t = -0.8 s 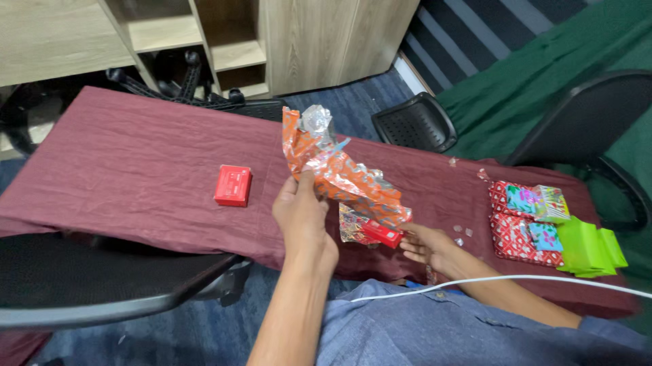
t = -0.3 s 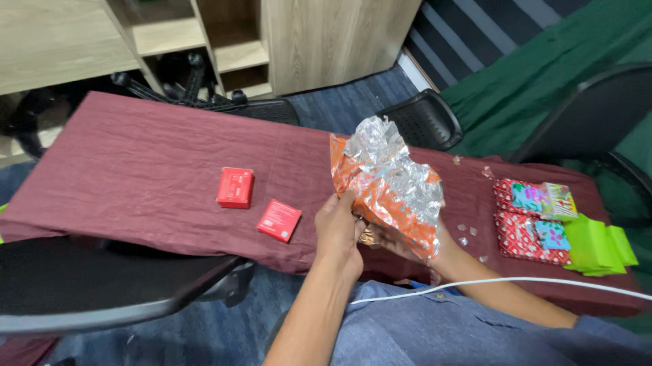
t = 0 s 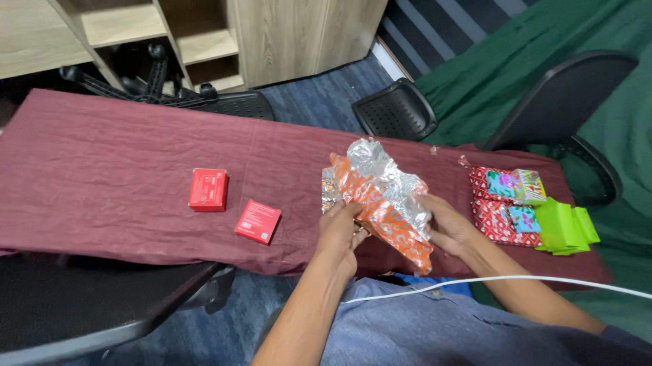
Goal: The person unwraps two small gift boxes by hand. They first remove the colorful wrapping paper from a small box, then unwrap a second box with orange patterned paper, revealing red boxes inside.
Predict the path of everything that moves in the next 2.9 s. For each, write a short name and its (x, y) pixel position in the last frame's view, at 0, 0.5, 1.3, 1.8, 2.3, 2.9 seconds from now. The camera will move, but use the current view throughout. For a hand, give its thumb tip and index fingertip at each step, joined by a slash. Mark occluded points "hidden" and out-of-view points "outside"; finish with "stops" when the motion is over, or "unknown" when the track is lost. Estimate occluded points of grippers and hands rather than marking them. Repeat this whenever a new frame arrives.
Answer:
orange patterned foil wrapping paper: (382, 203) (375, 212) (350, 206) (349, 212) (351, 220) (356, 202)
left hand: (360, 204)/(363, 195) (335, 214)/(326, 220) (332, 230)/(332, 233) (343, 229)/(333, 212) (330, 241)/(320, 245) (335, 228)/(335, 231)
right hand: (415, 190)/(395, 192) (409, 197)/(404, 199) (387, 194)/(387, 182) (374, 249)/(366, 228) (376, 265)/(369, 243) (390, 242)/(388, 238)

